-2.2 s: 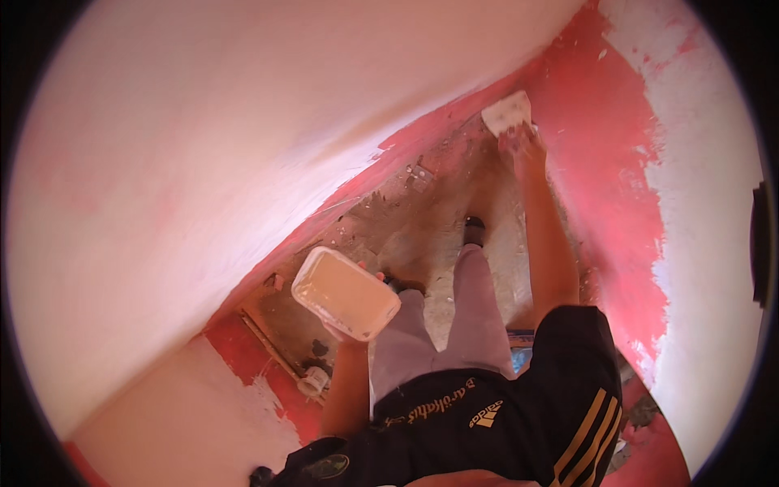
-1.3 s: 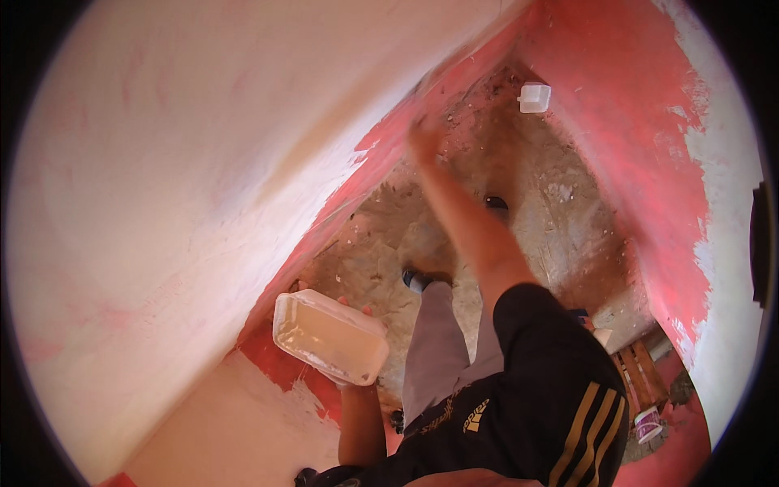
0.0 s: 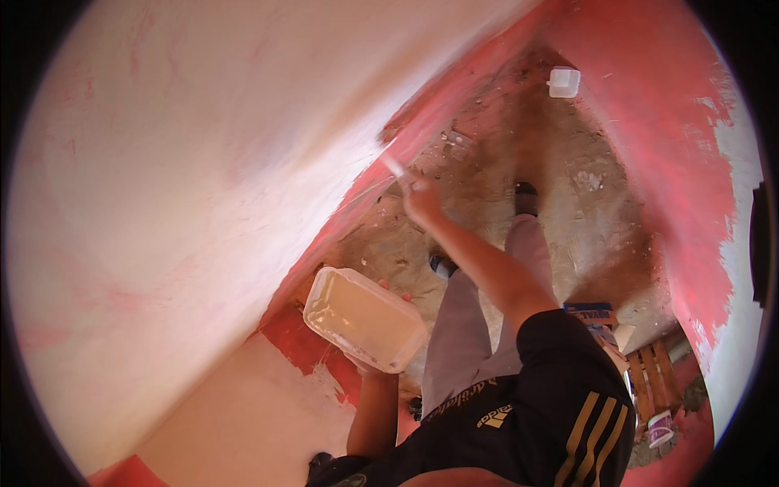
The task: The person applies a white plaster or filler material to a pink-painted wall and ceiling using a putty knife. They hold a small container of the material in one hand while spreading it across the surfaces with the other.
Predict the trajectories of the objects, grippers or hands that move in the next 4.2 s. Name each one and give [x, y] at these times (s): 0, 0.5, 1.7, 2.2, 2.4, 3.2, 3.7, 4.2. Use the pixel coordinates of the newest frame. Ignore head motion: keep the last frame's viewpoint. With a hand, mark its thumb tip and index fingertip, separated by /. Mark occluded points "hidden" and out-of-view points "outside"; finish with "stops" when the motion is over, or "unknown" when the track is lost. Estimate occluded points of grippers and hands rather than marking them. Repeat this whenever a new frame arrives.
clear plastic tub of plaster: [365, 320] hidden [306, 468] outside outside outside outside outside
wide putty knife with red handle: [397, 169] [378, 176] [420, 405] outside outside outside outside outside
right hand: [401, 169]/[399, 172] [378, 182]/[375, 173] [475, 423]/[478, 391] unknown

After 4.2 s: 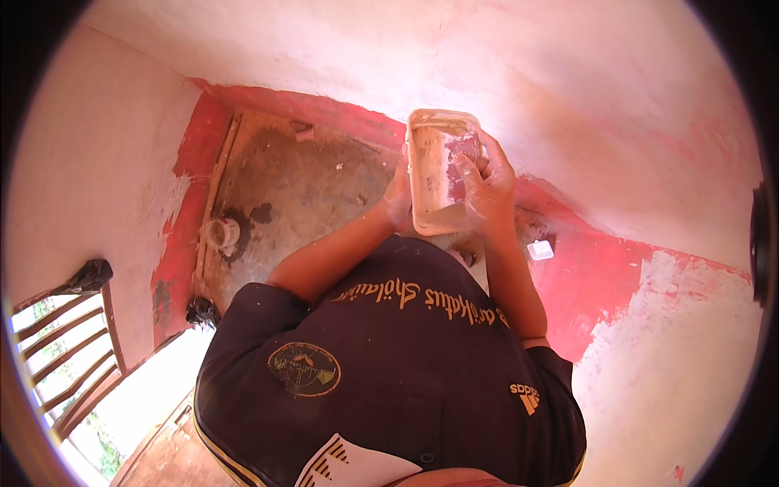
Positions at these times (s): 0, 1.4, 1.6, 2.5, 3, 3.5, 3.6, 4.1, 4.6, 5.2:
clear plastic tub of plaster: [441, 172] [605, 217] [617, 227] [641, 261] [622, 242] [589, 209] [587, 206] [587, 204] [594, 208] [592, 209]
wide putty knife with red handle: [460, 166] [621, 228] [640, 243] [658, 280] [642, 257] [604, 208] [588, 193] [609, 217] [596, 214] [593, 210]
left hand: [410, 137]/[456, 140] [606, 200]/[611, 203] [616, 208]/[620, 214] [644, 246]/[646, 252] [623, 233]/[623, 236] [591, 208]/[587, 204] [589, 205]/[584, 201] [590, 202]/[585, 198] [596, 207]/[592, 204] [593, 206]/[590, 204]
right hand: [460, 157]/[470, 129] [622, 244]/[628, 237] [640, 255]/[645, 251] [659, 293]/[661, 290] [641, 265]/[642, 261] [600, 205]/[603, 206] [586, 193]/[590, 194] [603, 213]/[604, 212] [592, 217]/[593, 216] [590, 215]/[589, 213]

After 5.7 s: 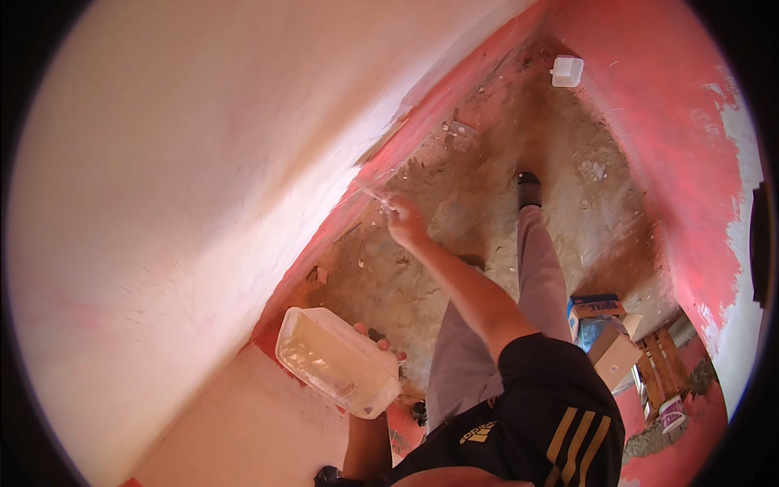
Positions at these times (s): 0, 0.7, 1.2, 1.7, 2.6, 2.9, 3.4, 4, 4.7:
clear plastic tub of plaster: [338, 362] [324, 388] [322, 385] [326, 381] [344, 383] [441, 325] [468, 351] [306, 416] [717, 127]
wide putty knife with red handle: [377, 198] [420, 135] [401, 171] [413, 158] [436, 175] [602, 13] [446, 132] [341, 247] hidden
left hand: [327, 385]/[338, 331] [315, 399]/[321, 364] [316, 398]/[319, 363] [319, 393]/[324, 359] [330, 400]/[342, 345] [424, 358]/[441, 274] [441, 409]/[463, 273] [296, 427]/[305, 387] [731, 149]/[689, 85]
right hand: [389, 192]/[383, 183] [418, 157]/[416, 153] [395, 189]/[394, 183] [397, 176]/[396, 169] [444, 184]/[441, 177] [590, 17]/[590, 18] [460, 131]/[452, 122] [358, 248]/[357, 243] unknown

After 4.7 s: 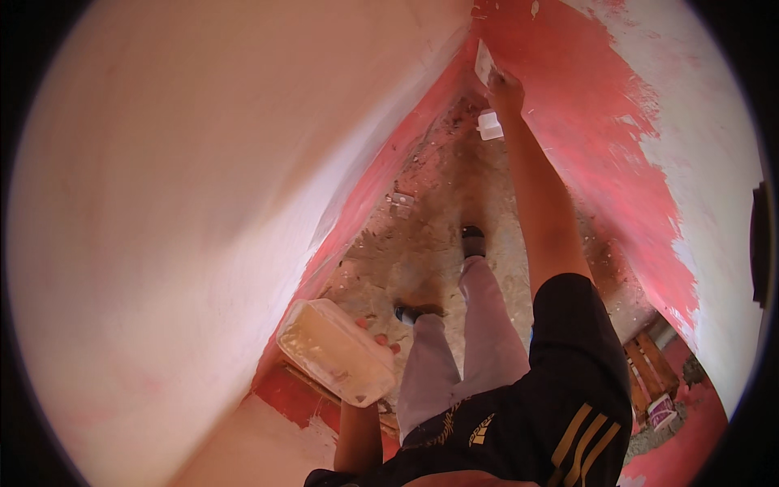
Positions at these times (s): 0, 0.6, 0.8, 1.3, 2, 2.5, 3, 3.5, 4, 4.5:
clear plastic tub of plaster: [335, 352] [369, 270] [370, 258] [372, 250] [321, 345] [257, 417] [249, 440] [253, 442] [253, 448] [259, 448]
wide putty knife with red handle: [486, 65] [450, 75] [495, 30] [482, 59] [408, 157] [280, 305] [266, 339] [275, 327] [276, 350] [277, 353]
left hand: [327, 365]/[341, 324] [365, 283]/[375, 241] [367, 276]/[375, 235] [370, 264]/[379, 226] [312, 355]/[325, 317] [253, 424]/[254, 403] [249, 447]/[246, 430] [250, 446]/[249, 432] [251, 453]/[248, 438] [255, 452]/[254, 438]
right hand: [493, 74]/[491, 75] [459, 77]/[457, 67] [488, 40]/[489, 33] [485, 69]/[482, 66] [416, 174]/[416, 162] [292, 313]/[290, 302] [268, 344]/[270, 341] [274, 333]/[274, 332] [279, 354]/[278, 348] [280, 358]/[279, 348]

